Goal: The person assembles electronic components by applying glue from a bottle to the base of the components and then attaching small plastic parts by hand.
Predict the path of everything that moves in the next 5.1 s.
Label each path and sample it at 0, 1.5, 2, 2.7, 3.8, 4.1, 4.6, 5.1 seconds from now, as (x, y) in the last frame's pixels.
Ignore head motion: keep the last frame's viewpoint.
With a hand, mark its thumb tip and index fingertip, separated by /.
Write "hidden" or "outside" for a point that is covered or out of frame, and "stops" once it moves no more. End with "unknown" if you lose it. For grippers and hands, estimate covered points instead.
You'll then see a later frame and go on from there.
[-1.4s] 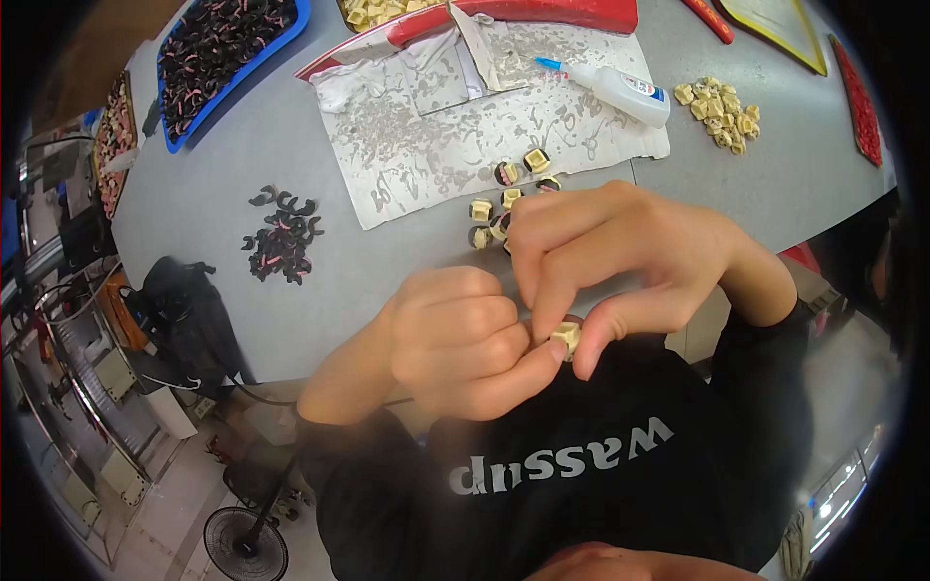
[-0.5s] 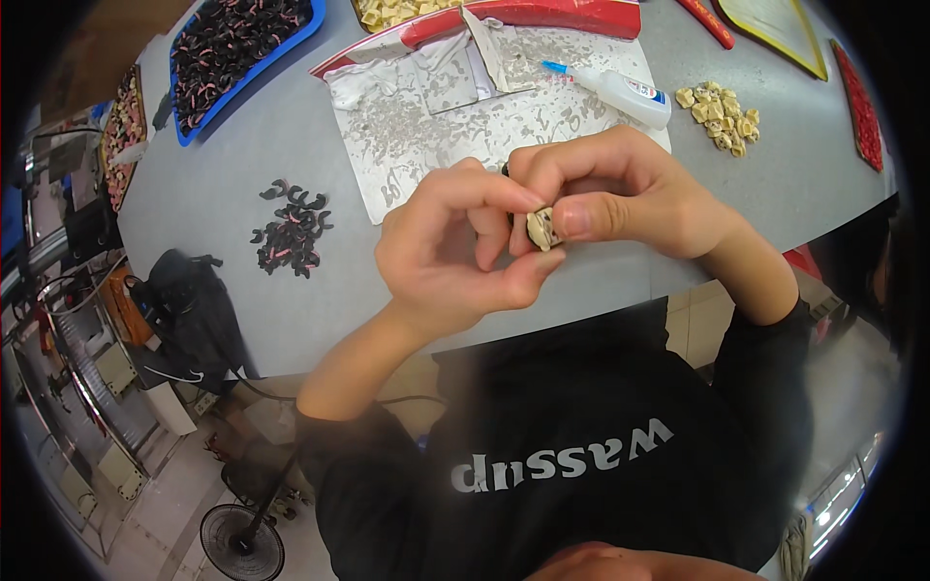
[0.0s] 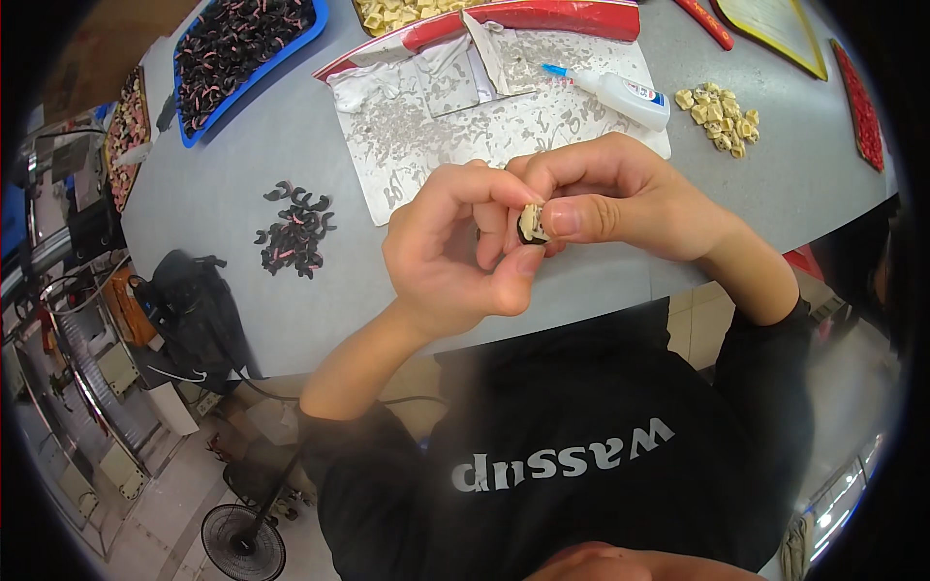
white glue bottle with blue nozzle: (631, 97) (631, 97) (631, 97) (616, 87) (655, 13) (639, 19) (634, 56) (610, 54)
cream and black assembled piece: (532, 224) (535, 254) (557, 264) hidden hidden hidden hidden hidden
black curved plastic part: hidden hidden hidden hidden hidden hidden (509, 184) (490, 193)
left hand: (539, 244)/(533, 192) (546, 267)/(526, 223) (559, 269)/(542, 235) (492, 189)/(485, 162) (418, 136)/(425, 103) (479, 159)/(488, 125) (512, 196)/(496, 135) (511, 212)/(474, 140)
right hand: (544, 219)/(531, 249) (546, 246)/(535, 278) (567, 242)/(538, 279) (616, 102)/(619, 64) (685, 11)/outside outside (750, 105)/(645, 75) (622, 2)/(562, 39)

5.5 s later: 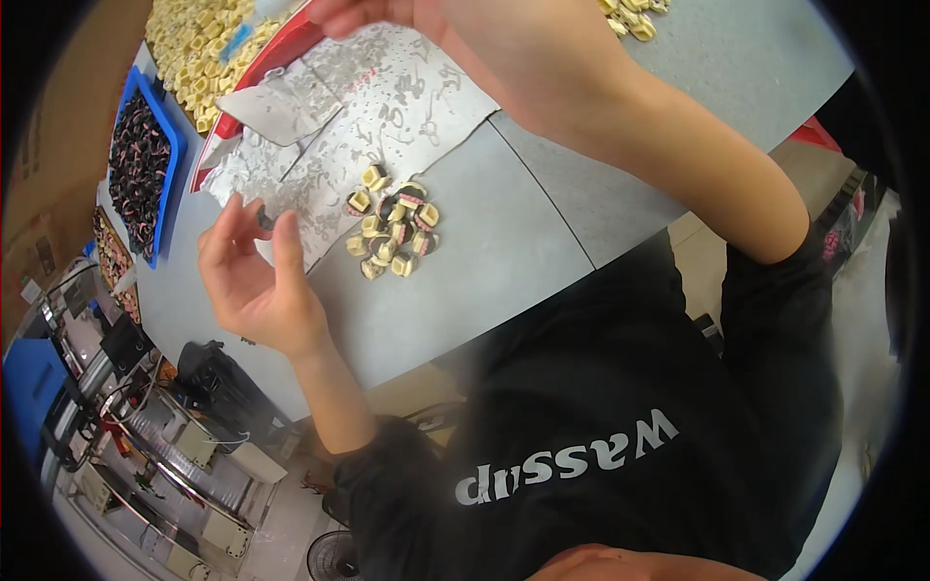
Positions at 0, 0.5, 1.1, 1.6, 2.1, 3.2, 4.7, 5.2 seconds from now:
white glue bottle with blue nozzle: (273, 7) outside hidden hidden hidden hidden outside (320, 29)
black curved plastic part: (263, 219) (327, 209) (327, 209) (327, 209) (327, 209) hidden (328, 209) (340, 213)
cream and black assembled piece: hidden hidden (400, 253) (359, 295) (349, 315) (350, 308) hidden hidden
left hand: (288, 215)/(227, 199) (388, 284)/(324, 228) (391, 264)/(373, 225) (357, 314)/(361, 271) (350, 334)/(354, 294) (357, 322)/(335, 298) (310, 234)/(325, 204) (337, 220)/(330, 204)

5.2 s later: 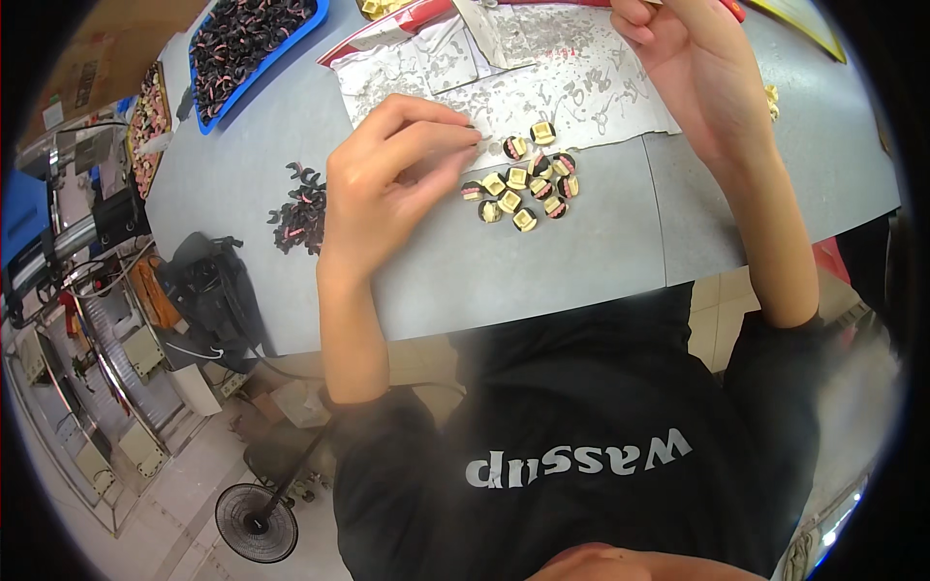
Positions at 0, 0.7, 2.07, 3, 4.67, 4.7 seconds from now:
white glue bottle with blue nozzle: (639, 16) (599, 14) (592, 60) (597, 59) (630, 10) outside
black curved plastic part: (493, 150) (527, 162) (541, 174) stops
left hand: (465, 159)/(474, 140) (531, 182)/(484, 111) (533, 192)/(493, 118) stops
right hand: outside outside (587, 36)/(584, 34) (584, 31)/(583, 36) outside unknown

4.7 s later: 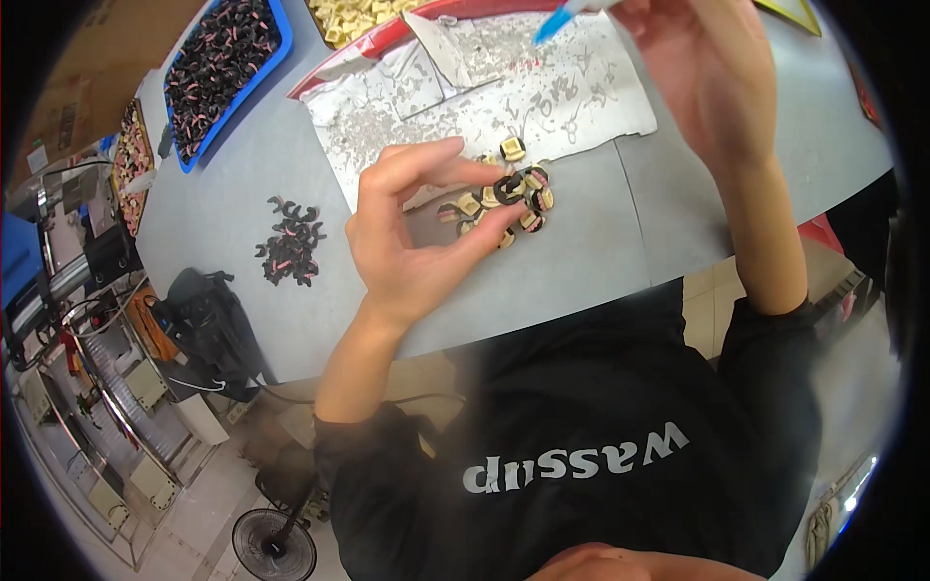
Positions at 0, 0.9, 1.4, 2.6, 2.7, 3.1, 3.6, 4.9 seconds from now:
white glue bottle with blue nozzle: (584, 4) (595, 133) stops
black curved plastic part: (509, 189) (489, 171) (458, 153) hidden hidden (473, 212) hidden hidden
small cream plastic component: hidden hidden (462, 67) (472, 207) (472, 205) (483, 211) (494, 219) (509, 270)
left hand: (512, 205)/(457, 144) (487, 190)/(436, 135) (468, 171)/(408, 124) (470, 204)/(418, 216) (471, 203)/(418, 215) (481, 210)/(427, 212) (497, 222)/(443, 217) (529, 276)/(498, 261)

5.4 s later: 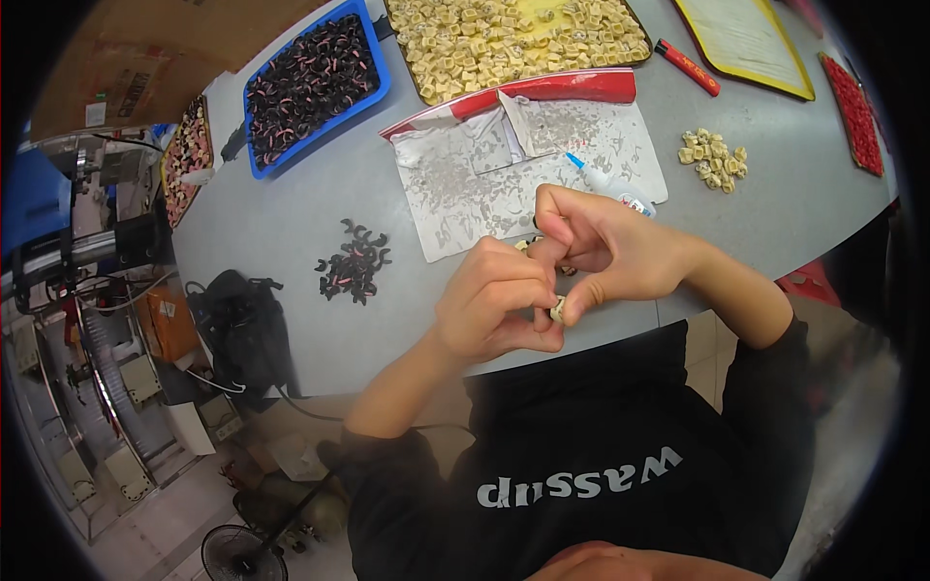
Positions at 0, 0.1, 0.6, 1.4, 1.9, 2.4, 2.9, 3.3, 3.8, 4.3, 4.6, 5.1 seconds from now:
black curved plastic part: hidden hidden hidden (526, 271) (543, 274) (548, 278) hidden hidden hidden hidden hidden hidden
small cream plastic component: (558, 309) (558, 310) (560, 314) (536, 266) (545, 268) (550, 274) (537, 265) (527, 259) (515, 251) (534, 280) (537, 283) (542, 281)
left hand: (569, 316)/(556, 296) (569, 315)/(559, 299) (576, 340)/(556, 302) (548, 283)/(528, 249) (554, 294)/(538, 245) (545, 304)/(534, 257) (540, 267)/(533, 222) (489, 253)/(481, 234) (518, 264)/(499, 250) (549, 289)/(527, 269) (554, 291)/(533, 272) (559, 279)/(538, 272)
right hand: (568, 327)/(570, 242) (567, 330)/(569, 245) (570, 336)/(570, 245) (546, 271)/(536, 230) (555, 291)/(533, 260) (550, 289)/(534, 255) (559, 254)/(536, 231) (534, 272)/(520, 242) (527, 271)/(513, 251) (549, 291)/(531, 263) (553, 296)/(534, 269) (561, 296)/(549, 269)

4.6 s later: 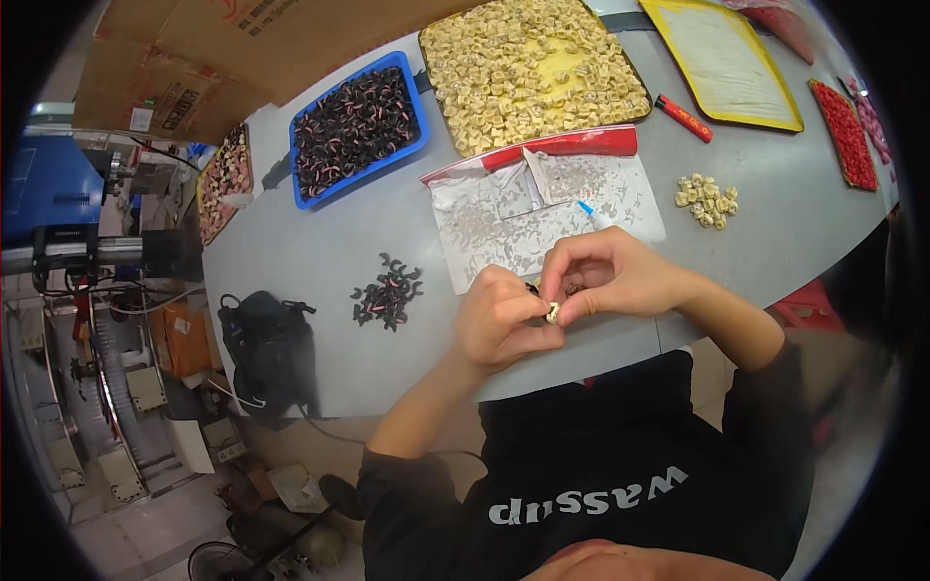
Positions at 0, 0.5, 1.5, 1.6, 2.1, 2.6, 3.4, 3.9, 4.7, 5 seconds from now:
white glue bottle with blue nozzle: (600, 222) (600, 222) (618, 201) (610, 183) (638, 147) (626, 156) (611, 201) stops
black curved plastic part: hidden hidden hidden hidden hidden (561, 274) (577, 289) stops
left hand: (567, 322)/(549, 302) (571, 310)/(554, 301) (389, 253)/(378, 254) (385, 248)/(378, 247) (555, 250)/(563, 225) (563, 288)/(548, 234) (590, 305)/(568, 258) (592, 307)/(573, 266) unknown
right hand: (565, 323)/(550, 300) (573, 321)/(562, 299) (617, 223)/(624, 184) (605, 209)/(609, 166) (640, 141)/(616, 121) (654, 140)/(606, 158) (623, 192)/(602, 194) (615, 208)/(602, 203) stops

